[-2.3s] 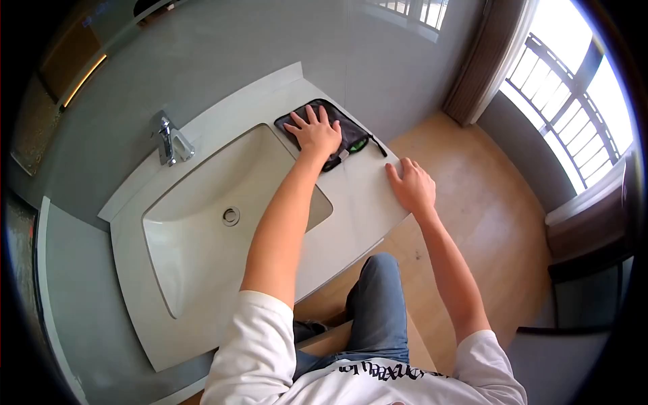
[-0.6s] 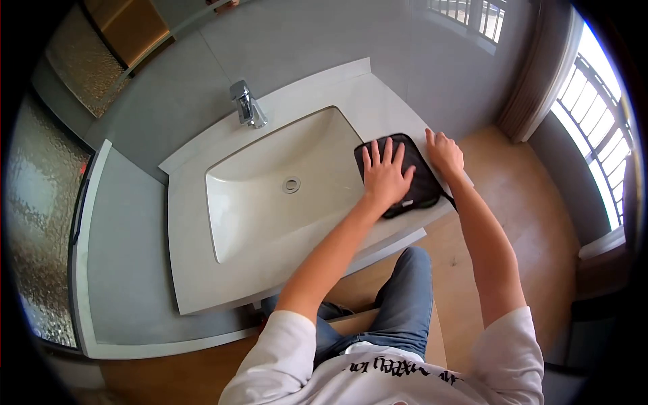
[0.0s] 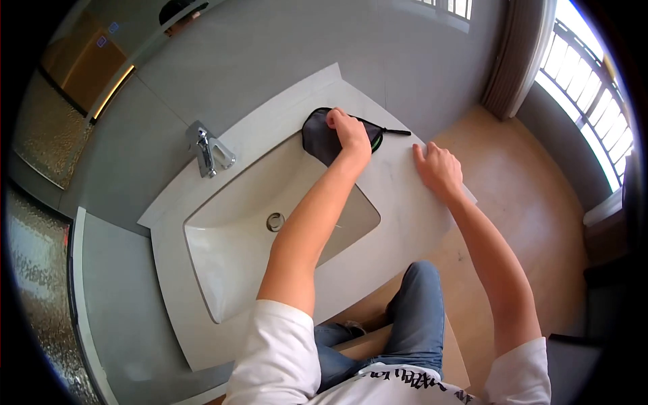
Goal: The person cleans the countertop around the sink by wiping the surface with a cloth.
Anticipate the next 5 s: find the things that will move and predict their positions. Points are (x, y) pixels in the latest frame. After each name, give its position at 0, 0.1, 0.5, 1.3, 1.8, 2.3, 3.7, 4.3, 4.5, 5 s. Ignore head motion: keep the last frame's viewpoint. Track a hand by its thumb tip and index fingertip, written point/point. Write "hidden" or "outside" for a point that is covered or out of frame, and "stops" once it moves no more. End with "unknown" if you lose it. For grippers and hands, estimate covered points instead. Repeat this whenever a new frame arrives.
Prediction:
dark gray and green cleaning cloth: (339, 135) (339, 135) (325, 121) (395, 209) (403, 224) (305, 301) (198, 333) (218, 348) (202, 326) (174, 277)
left hand: (349, 139)/(340, 131) (347, 131)/(336, 123) (338, 109)/(319, 100) (416, 212)/(404, 176) (428, 220)/(414, 185) (337, 307)/(300, 284) (195, 323)/(178, 316) (229, 341)/(204, 329) (209, 315)/(188, 302) (174, 265)/(160, 256)
right hand: (418, 147)/(430, 159) (419, 144)/(430, 156) (419, 147)/(430, 160) (424, 142)/(426, 154) (425, 143)/(426, 153) (424, 141)/(430, 144) (427, 133)/(434, 132) (429, 133)/(435, 134) (429, 134)/(434, 136) (424, 138)/(433, 139)

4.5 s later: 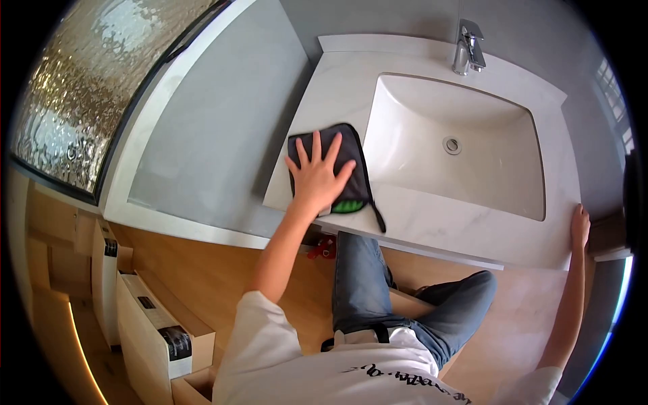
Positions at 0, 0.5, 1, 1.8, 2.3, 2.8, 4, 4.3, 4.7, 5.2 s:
dark gray and green cleaning cloth: (328, 169) (333, 105) (331, 178) (343, 74) (372, 62) (445, 83) (555, 118) (564, 145) (556, 191) (542, 125)
left hand: (351, 165)/(337, 136) (347, 95)/(336, 77) (353, 192)/(345, 159) (370, 75)/(340, 59) (397, 58)/(363, 50) (464, 82)/(449, 76) (563, 129)/(563, 116) (574, 163)/(573, 149) (559, 217)/(568, 194) (555, 142)/(549, 115)

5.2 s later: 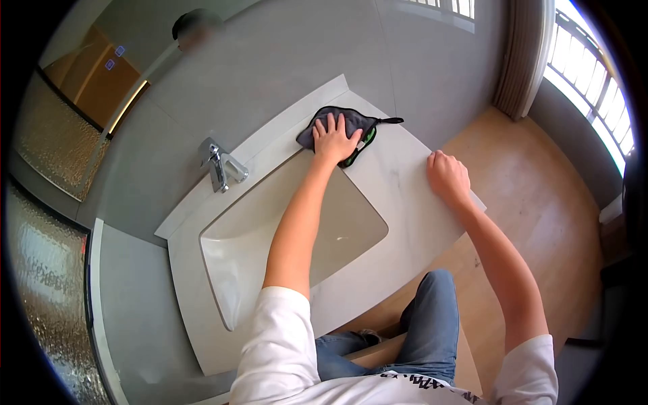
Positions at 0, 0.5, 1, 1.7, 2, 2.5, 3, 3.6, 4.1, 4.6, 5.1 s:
dark gray and green cleaning cloth: (337, 134) (354, 113) (407, 188) (415, 228) (387, 168) (404, 162) (418, 243) (402, 187) (408, 162) (424, 242) (400, 216)
left hand: (360, 132)/(338, 115) (374, 112)/(363, 96) (424, 202)/(428, 171) (439, 219)/(421, 189) (404, 157)/(385, 136) (422, 160)/(419, 135) (440, 260)/(448, 223) (419, 177)/(406, 152) (423, 151)/(406, 130) (449, 256)/(447, 221) (419, 208)/(405, 178)
right hand: (435, 154)/(438, 168) (434, 156)/(436, 168) (452, 140)/(446, 137) (446, 151)/(439, 148) (442, 150)/(440, 147) (440, 141)/(452, 127) (442, 139)/(441, 130) (445, 144)/(441, 134) (449, 142)/(446, 127) (440, 148)/(434, 136) (440, 149)/(436, 139)

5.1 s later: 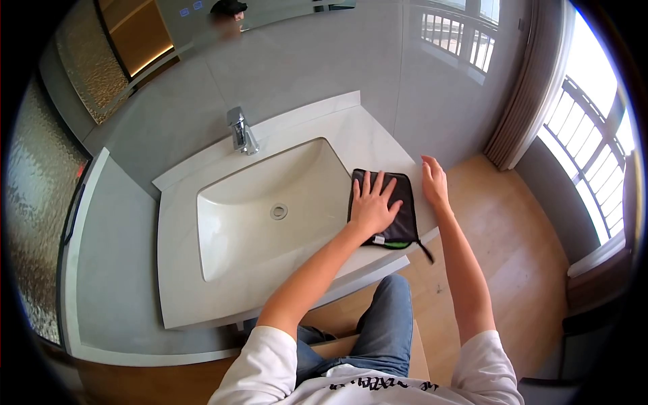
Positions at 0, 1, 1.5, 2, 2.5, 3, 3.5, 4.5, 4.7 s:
dark gray and green cleaning cloth: (383, 208) (401, 192) (402, 220) (394, 163) (402, 198) (399, 191) (381, 156) (380, 173) (371, 152)
left hand: (399, 203)/(392, 179) (417, 194)/(419, 170) (359, 248)/(347, 226) (331, 249)/(318, 239) (332, 251)/(319, 237) (331, 251)/(319, 235) (332, 251)/(321, 242) (332, 253)/(320, 236) (333, 253)/(321, 236)
right hand: (425, 163)/(423, 156) (443, 156)/(441, 145) (380, 231)/(391, 206) (371, 157)/(390, 140) (375, 207)/(385, 178) (368, 194)/(385, 164) (355, 152)/(377, 133) (349, 176)/(373, 148) (341, 154)/(363, 130)

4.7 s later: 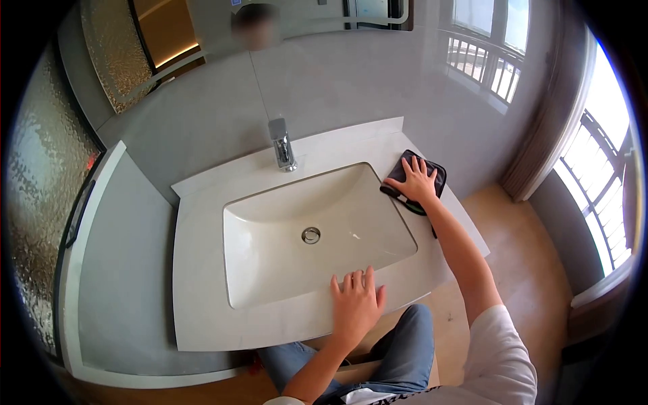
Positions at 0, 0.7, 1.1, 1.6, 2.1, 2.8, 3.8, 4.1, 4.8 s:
dark gray and green cleaning cloth: (414, 182) (439, 239) (441, 260) (414, 175) (422, 182) (446, 262) (390, 292) (444, 257) (308, 319)
left hand: (379, 287)/(368, 269) (380, 286)/(369, 272) (380, 287)/(369, 271) (380, 285)/(370, 267) (378, 285)/(370, 271) (373, 287)/(363, 267) (298, 318)/(286, 295) (299, 314)/(283, 292) (334, 312)/(308, 292)
right hand: (385, 182)/(407, 159) (411, 246)/(429, 213) (410, 264)/(434, 231) (386, 170)/(411, 154) (396, 177)/(419, 161) (419, 263)/(440, 235) (364, 293)/(375, 265) (424, 258)/(442, 232) (363, 267)/(359, 252)

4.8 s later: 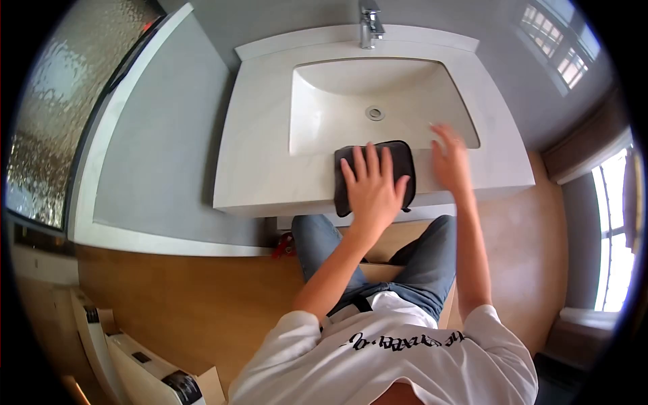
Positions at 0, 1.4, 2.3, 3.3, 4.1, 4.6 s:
dark gray and green cleaning cloth: (375, 178) (294, 181) (254, 185) (261, 167) (258, 126) (263, 73)
left hand: (402, 176)/(383, 149) (323, 193)/(308, 163) (277, 202)/(264, 165) (280, 160)/(258, 139) (277, 111)/(254, 100) (274, 60)/(251, 61)
right hand: (434, 143)/(434, 128) (438, 146)/(442, 139) stops

